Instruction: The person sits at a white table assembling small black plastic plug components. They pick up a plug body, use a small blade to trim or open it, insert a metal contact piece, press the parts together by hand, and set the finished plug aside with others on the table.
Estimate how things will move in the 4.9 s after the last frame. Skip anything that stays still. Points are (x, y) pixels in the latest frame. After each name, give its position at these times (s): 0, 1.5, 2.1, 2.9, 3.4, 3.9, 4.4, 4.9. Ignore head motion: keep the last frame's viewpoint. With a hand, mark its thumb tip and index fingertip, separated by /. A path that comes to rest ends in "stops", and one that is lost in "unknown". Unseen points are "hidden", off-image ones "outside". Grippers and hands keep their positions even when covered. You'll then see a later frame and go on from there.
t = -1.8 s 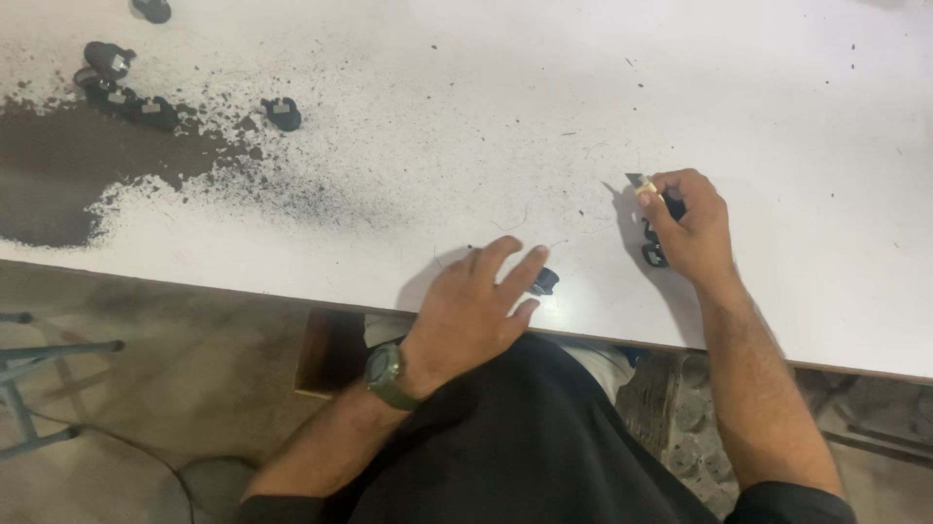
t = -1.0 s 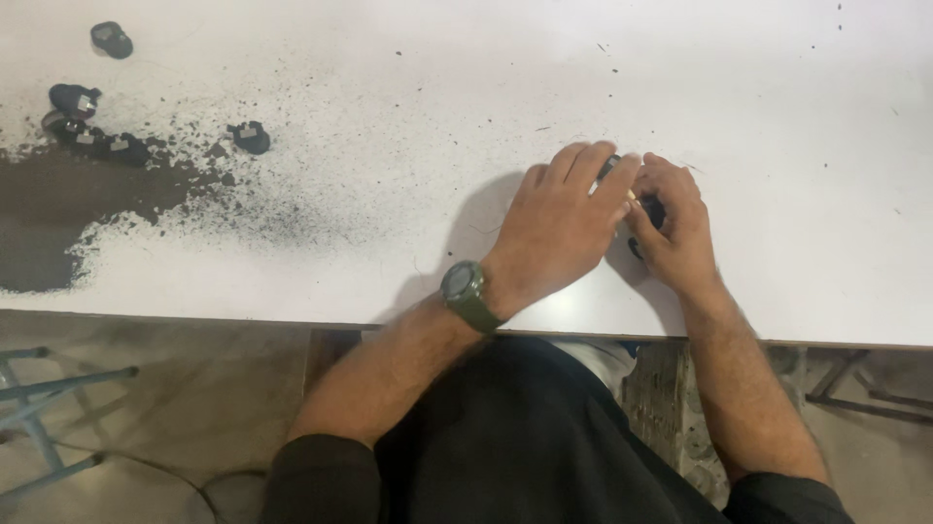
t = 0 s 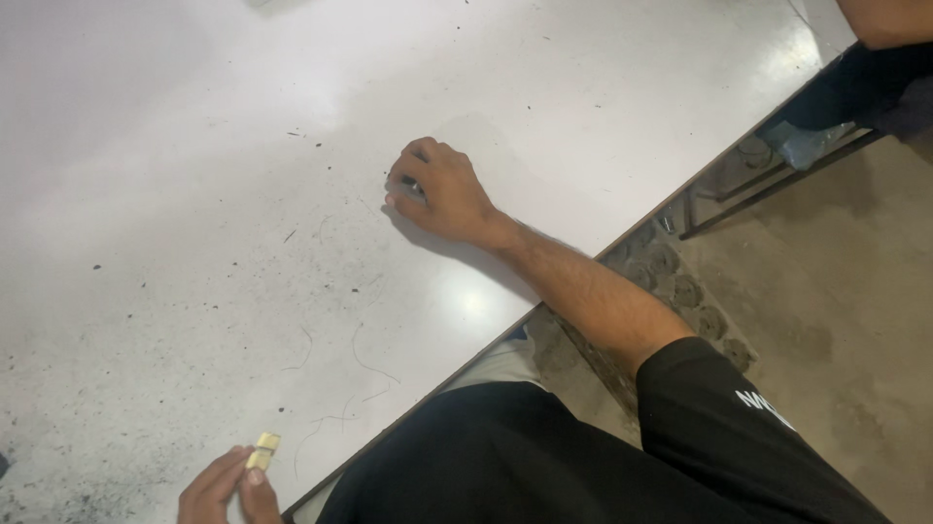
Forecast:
small blade with taped handle: (264, 450) (275, 431) (310, 412) (437, 163) (336, 495) (429, 302) (409, 296) (401, 308)
small bunch of black plugs: (414, 186) (596, 120) hidden hidden hidden hidden hidden hidden
black plastic plug: outside outside outside outside outside outside (171, 350) (214, 333)
black plastic plug: outside outside outside outside outside outside (210, 305) (262, 298)
cluster of black plugs: outside outside outside outside outside outside (178, 234) (231, 238)
left hand: (253, 464)/(244, 461) (268, 451)/(256, 446) (306, 431)/(297, 422) (147, 470)/(125, 468) outside outside (189, 191)/(205, 187) (264, 332)/(221, 307)
right hand: (394, 196)/(398, 181) (571, 113)/(578, 108) (489, 199)/(490, 185) (441, 174)/(445, 168) (342, 502)/(338, 495) (438, 318)/(431, 317) (416, 307)/(410, 305) (410, 321)/(413, 306)

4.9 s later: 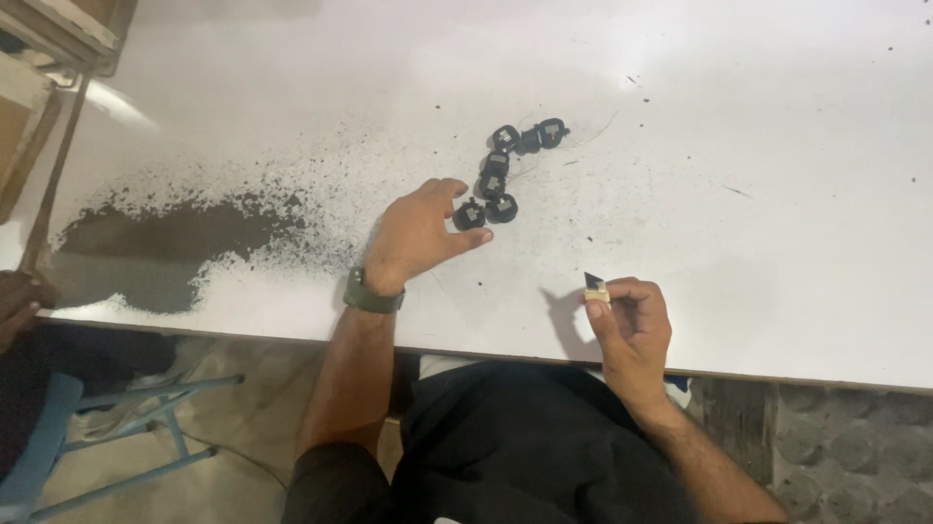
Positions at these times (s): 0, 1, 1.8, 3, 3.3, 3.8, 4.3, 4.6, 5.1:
small blade with taped handle: (595, 290) (614, 290) (602, 288) (582, 295) (585, 304) (583, 339) (574, 349) stops
black plastic plug: (468, 217) (550, 295) (546, 293) (561, 316) (560, 316) (556, 317) (559, 321) stops
left hand: (486, 237)/(470, 201) (558, 308)/(551, 284) (554, 304)/(551, 286) (538, 333)/(553, 301) (538, 333)/(547, 314) (539, 333)/(539, 320) (541, 336)/(540, 325) (553, 344)/(548, 333) (543, 341)/(539, 330)
right hand: (594, 305)/(605, 295) (614, 305)/(617, 296) (604, 307)/(603, 296) (560, 341)/(575, 310) (559, 336)/(578, 316) (583, 348)/(595, 333) (569, 348)/(573, 339) (568, 353)/(570, 343) (566, 354)/(569, 345)

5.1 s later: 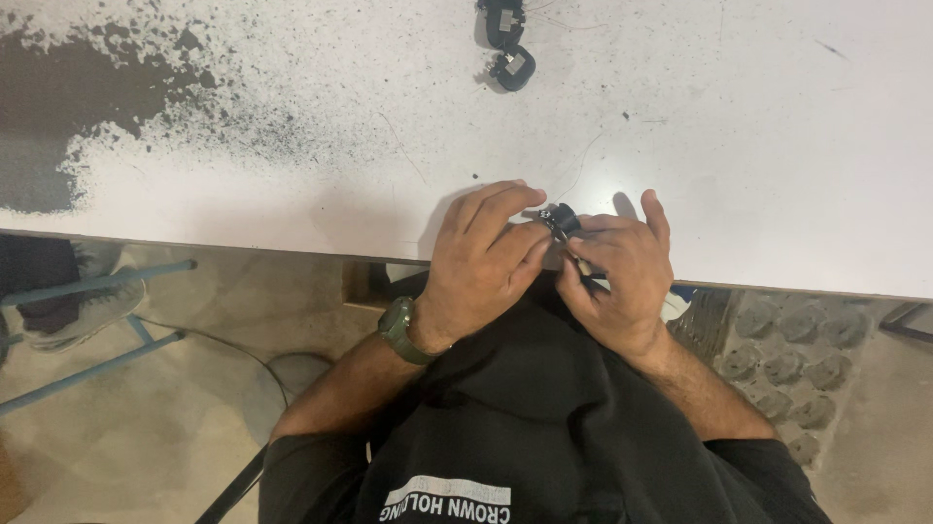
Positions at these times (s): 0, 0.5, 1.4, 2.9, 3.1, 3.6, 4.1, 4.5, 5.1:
small blade with taped handle: (574, 253) (574, 257) (571, 258) (571, 263) (573, 270) (571, 247) (610, 202) (583, 194) (566, 197)
left hand: (545, 241)/(544, 228) (532, 234)/(528, 221) (539, 248)/(533, 230) (536, 240)/(531, 231) (538, 243)/(535, 233) (538, 242)/(542, 225) (513, 220)/(513, 202) (538, 228)/(532, 218) (536, 230)/(533, 219)
right hand: (568, 253)/(576, 246) (568, 252)/(576, 247) (560, 254)/(569, 247) (559, 257)/(569, 253) (567, 266)/(575, 266) (571, 252)/(576, 253) (612, 227)/(598, 219) (552, 241)/(568, 208) (543, 247)/(553, 219)

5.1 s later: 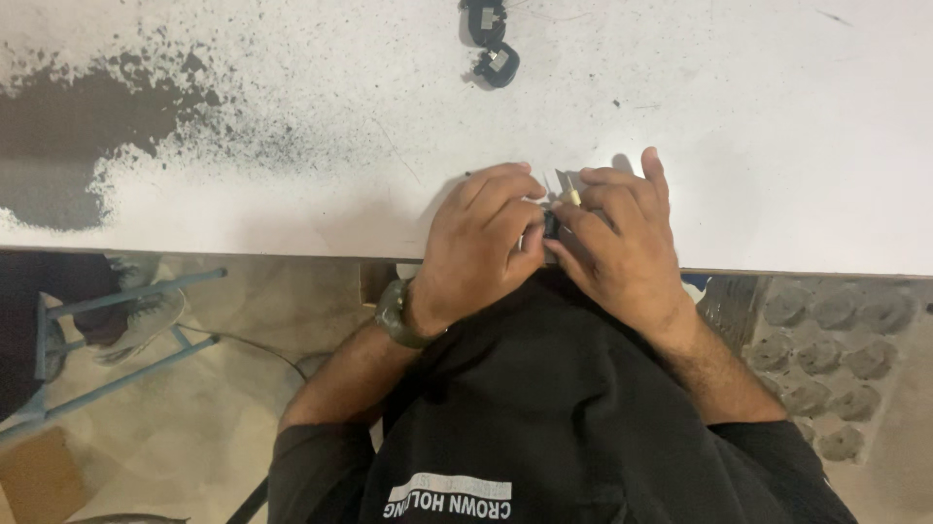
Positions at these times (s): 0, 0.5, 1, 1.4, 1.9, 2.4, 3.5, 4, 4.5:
small blade with taped handle: (570, 191) (578, 185) (580, 240) (582, 234) (758, 195) outside (932, 151) (845, 154) (570, 177)
black plastic plug: (551, 223) (550, 218) (561, 212) (565, 210) (597, 187) outside outside hidden hidden
black plastic plug: (496, 64) (496, 64) (496, 64) (496, 64) (496, 64) (496, 64) (496, 64) (526, 129) (554, 210)
left hand: (539, 225)/(535, 215) (523, 232)/(513, 225) (540, 227)/(530, 222) (544, 226)/(532, 223) (529, 231)/(525, 223) (489, 233)/(484, 230) (453, 148)/(424, 106) (537, 147)/(527, 116) (542, 238)/(552, 206)
right hand: (549, 242)/(558, 213) (556, 239)/(569, 204) (579, 245)/(585, 236) (581, 241)/(582, 237) (601, 223)/(607, 216) (926, 193)/outside (927, 171)/outside (853, 168)/(841, 167) (557, 240)/(558, 194)

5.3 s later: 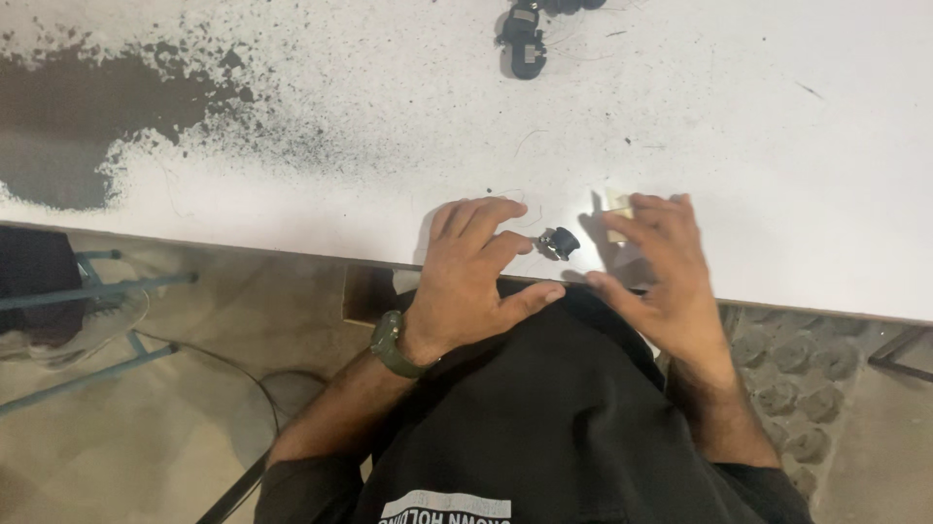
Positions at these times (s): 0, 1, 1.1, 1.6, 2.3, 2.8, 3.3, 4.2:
small blade with taped handle: (617, 208) (577, 274) (577, 275) (565, 272) (562, 279) (560, 268) (617, 195) (574, 226)
left hand: (560, 295)/(526, 250) (547, 269)/(544, 258) (546, 268)/(545, 256) (550, 271)/(551, 268) (537, 266)/(536, 262) (530, 271)/(534, 267) (525, 255)/(552, 220) (536, 268)/(535, 247)
right hand: (592, 277)/(609, 219) (574, 279)/(582, 270) (574, 279)/(582, 270) (565, 282)/(574, 276) (565, 286)/(572, 286) (560, 276)/(562, 278) (601, 255)/(603, 212) (556, 275)/(564, 245)

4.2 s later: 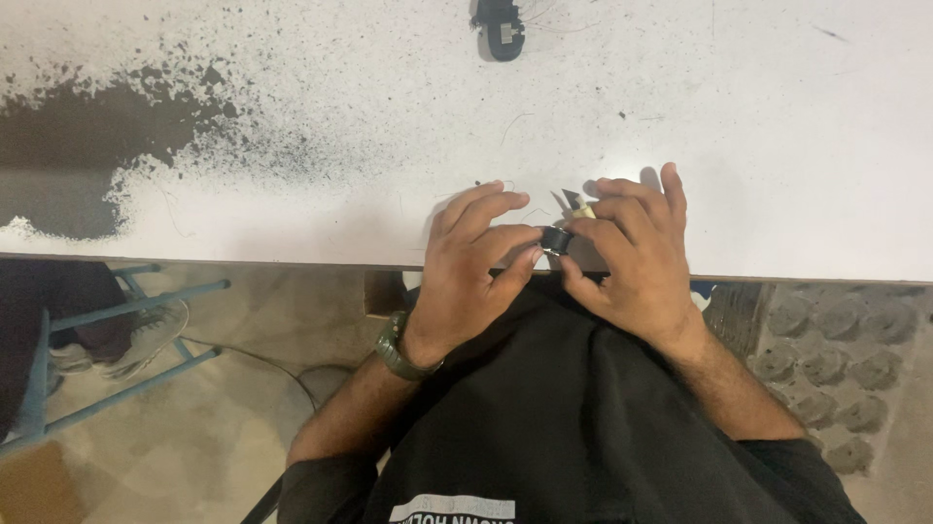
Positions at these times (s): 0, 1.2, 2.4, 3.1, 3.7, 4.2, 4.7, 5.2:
small blade with taped handle: (579, 207) (586, 210) (593, 202) (587, 262) (556, 258) (582, 260) (741, 222) (927, 177)
black plastic plug: (554, 240) (555, 239) (560, 235) (575, 241) (559, 238) (566, 232) (564, 232) outside
left hand: (539, 255)/(536, 234) (529, 257)/(530, 248) (534, 247)/(525, 242) (557, 257)/(542, 252) (536, 255)/(529, 250) (548, 255)/(540, 243) (542, 258)/(538, 244) (387, 219)/(384, 220)
right hand: (564, 260)/(569, 228) (559, 259)/(572, 230) (572, 259)/(582, 227) (579, 271)/(585, 264) (557, 281)/(561, 261) (580, 269)/(587, 259) (578, 271)/(578, 259) (915, 182)/outside

